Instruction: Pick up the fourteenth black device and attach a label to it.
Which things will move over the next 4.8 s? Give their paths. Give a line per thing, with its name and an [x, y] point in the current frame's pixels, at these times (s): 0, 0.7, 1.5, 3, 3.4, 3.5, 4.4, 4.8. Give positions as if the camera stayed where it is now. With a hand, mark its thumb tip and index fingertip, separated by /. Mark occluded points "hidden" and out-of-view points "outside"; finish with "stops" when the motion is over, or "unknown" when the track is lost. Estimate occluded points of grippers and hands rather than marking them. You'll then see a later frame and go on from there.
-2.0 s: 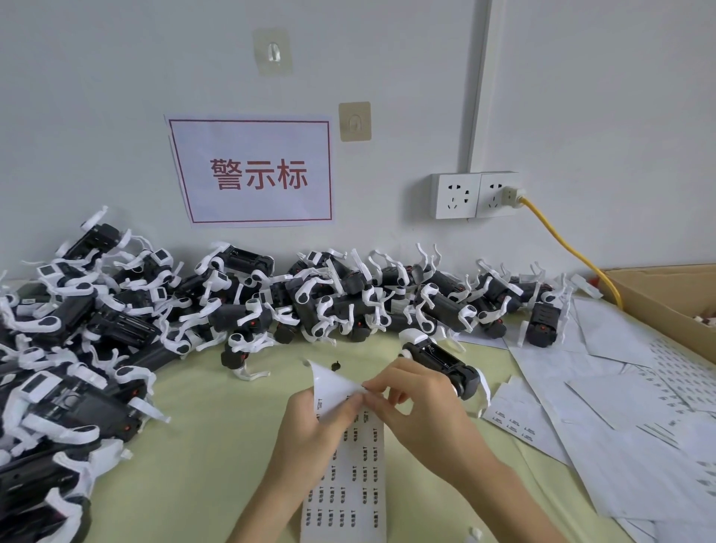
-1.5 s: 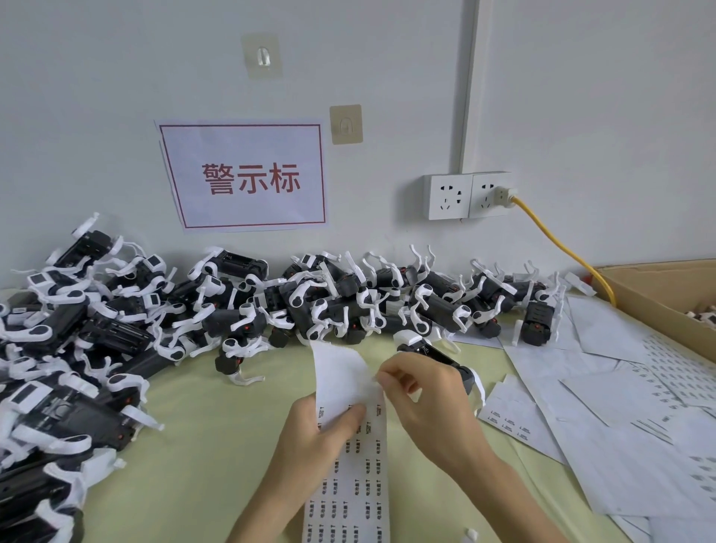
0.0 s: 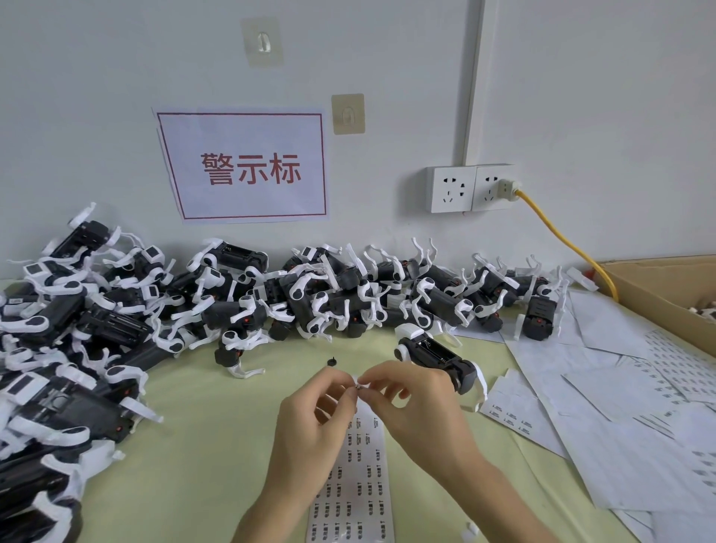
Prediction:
black device with white legs: [439, 359] [435, 355] [379, 384] [357, 393] [361, 394] stops
small label sticker: [357, 385] hidden hidden [368, 378] stops
left hand: [356, 388]/[363, 393] [357, 413]/[370, 416] [379, 414]/[368, 356] [370, 400]/[363, 383] [379, 402]/[365, 383] [375, 405]/[367, 384] [380, 406]/[368, 383] [386, 410]/[371, 381]
right hand: [362, 393]/[358, 387] [410, 358]/[435, 321] [380, 400]/[371, 328] [373, 375]/[373, 387] [375, 374]/[375, 384] stops

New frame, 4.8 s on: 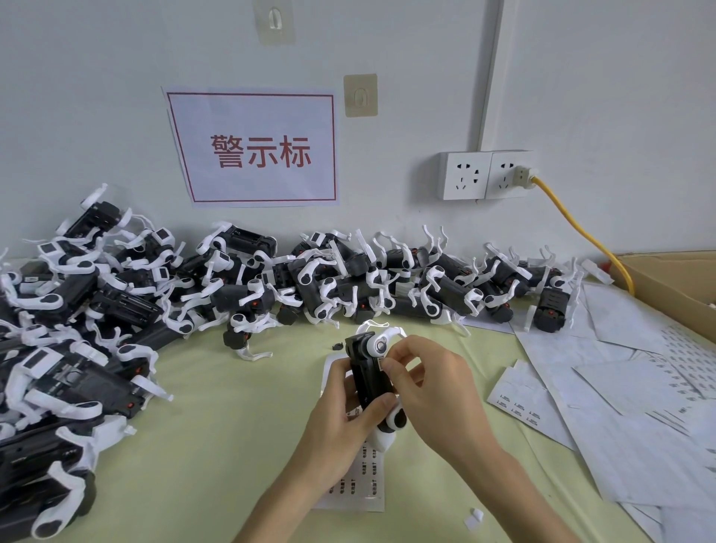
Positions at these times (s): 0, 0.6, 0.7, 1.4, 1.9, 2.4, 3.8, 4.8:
black device with white legs: [373, 380] [373, 380] [373, 381] [375, 379] [381, 386] [381, 387] [370, 340] [419, 331]
left hand: [393, 396]/[378, 366] [396, 393]/[382, 369] [396, 395]/[382, 371] [391, 388]/[380, 367] [392, 400]/[391, 369] [390, 396]/[392, 369] [321, 342]/[366, 342] [331, 380]/[335, 370]
right hand: [384, 359]/[388, 371] [386, 361]/[389, 373] [386, 362]/[390, 374] [368, 359]/[376, 353] [378, 376]/[396, 365] [380, 371]/[392, 368] [419, 320]/[394, 315] [451, 318]/[438, 334]

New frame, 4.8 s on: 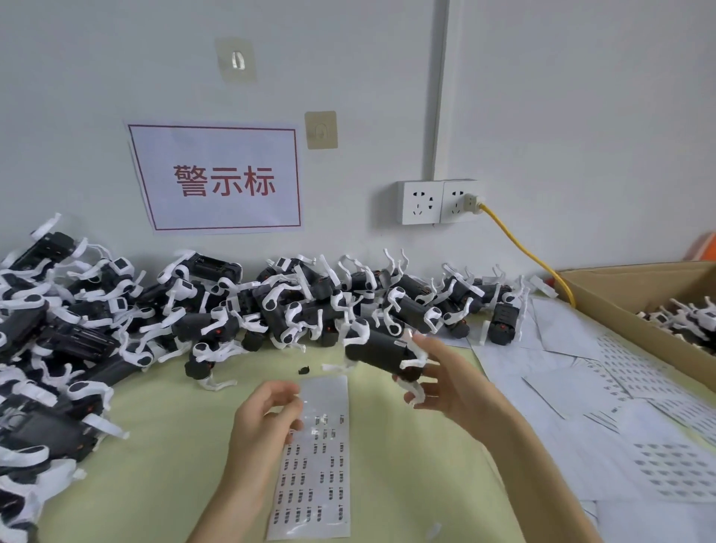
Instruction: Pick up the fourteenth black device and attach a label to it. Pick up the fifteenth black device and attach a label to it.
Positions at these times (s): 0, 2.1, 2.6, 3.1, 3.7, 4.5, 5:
white label sheet: [315, 457] [315, 457] [315, 457] [277, 416] [314, 459] stops
black device with white legs: hidden hidden hidden [308, 361] [349, 363] [372, 341] [341, 402]
black device with white legs: hidden hidden [64, 474] [186, 451] stops
black device with white legs: hidden hidden [88, 402] [198, 404] stops

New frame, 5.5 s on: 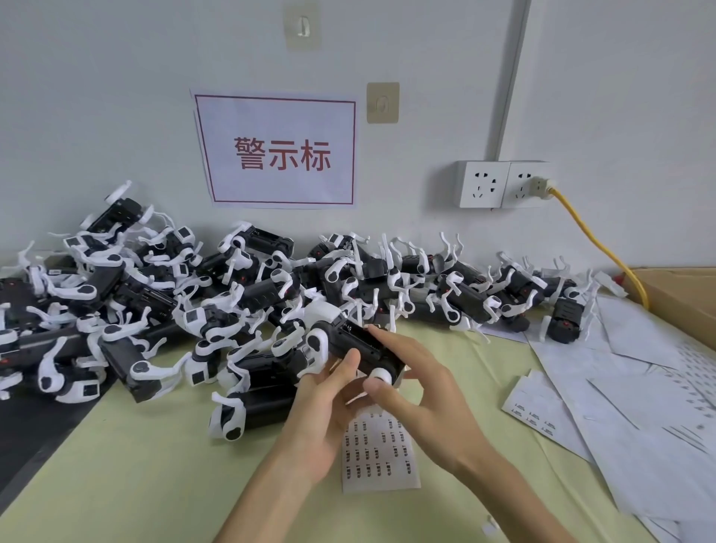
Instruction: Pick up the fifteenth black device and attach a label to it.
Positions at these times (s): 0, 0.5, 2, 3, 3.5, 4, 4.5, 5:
white label sheet: [378, 439] [378, 439] [383, 435] [399, 430] [396, 450] [398, 439] [458, 496] [458, 496]
black device with white legs: [356, 349] [397, 337] [468, 353] stops
small label sticker: hidden hidden hidden hidden [387, 378] [417, 341] [387, 363] [386, 367]
left hand: [368, 350]/[375, 344] [372, 359]/[387, 368] [366, 407]/[345, 341] [384, 372]/[391, 368] [398, 388]/[402, 389] [396, 397]/[391, 352] [375, 369]/[386, 356] [376, 376]/[395, 368]
right hand: [366, 379]/[366, 325] [392, 362]/[402, 320] [388, 403]/[382, 358] [392, 377]/[385, 351] [392, 379]/[386, 386] [423, 346]/[414, 351] [406, 369]/[394, 331] [392, 373]/[385, 366]

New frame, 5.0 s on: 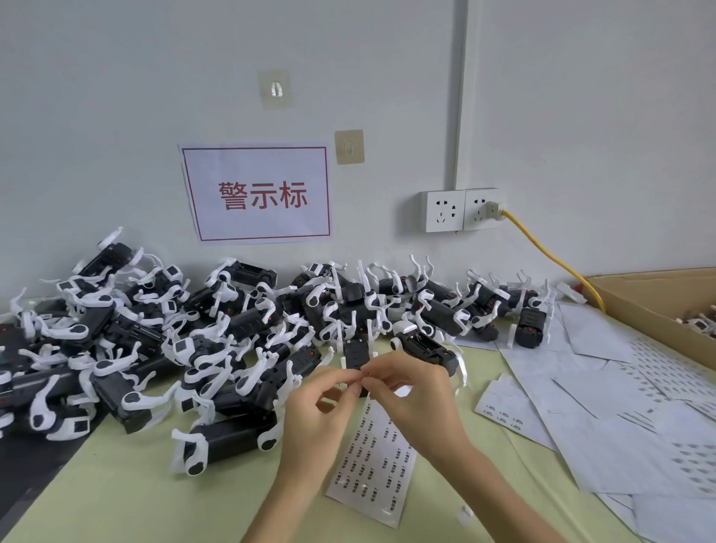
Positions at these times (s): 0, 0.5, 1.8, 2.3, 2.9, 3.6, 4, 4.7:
black device with white legs: [427, 352] [427, 352] [445, 335] [420, 350] [367, 393] stops
small label sticker: [361, 375] [373, 378] hidden hidden hidden [379, 369] stops
left hand: [354, 386]/[369, 375] [367, 397]/[380, 369] [401, 444]/[409, 436] [338, 368]/[359, 389] [367, 372]/[396, 391] [368, 369]/[379, 361] [368, 375]/[377, 366] [371, 378]/[379, 365]
right hand: [367, 381]/[360, 374] [376, 377]/[373, 376] [435, 347]/[472, 321] [449, 339]/[430, 315] [405, 346]/[404, 340] [380, 366]/[383, 376] stops

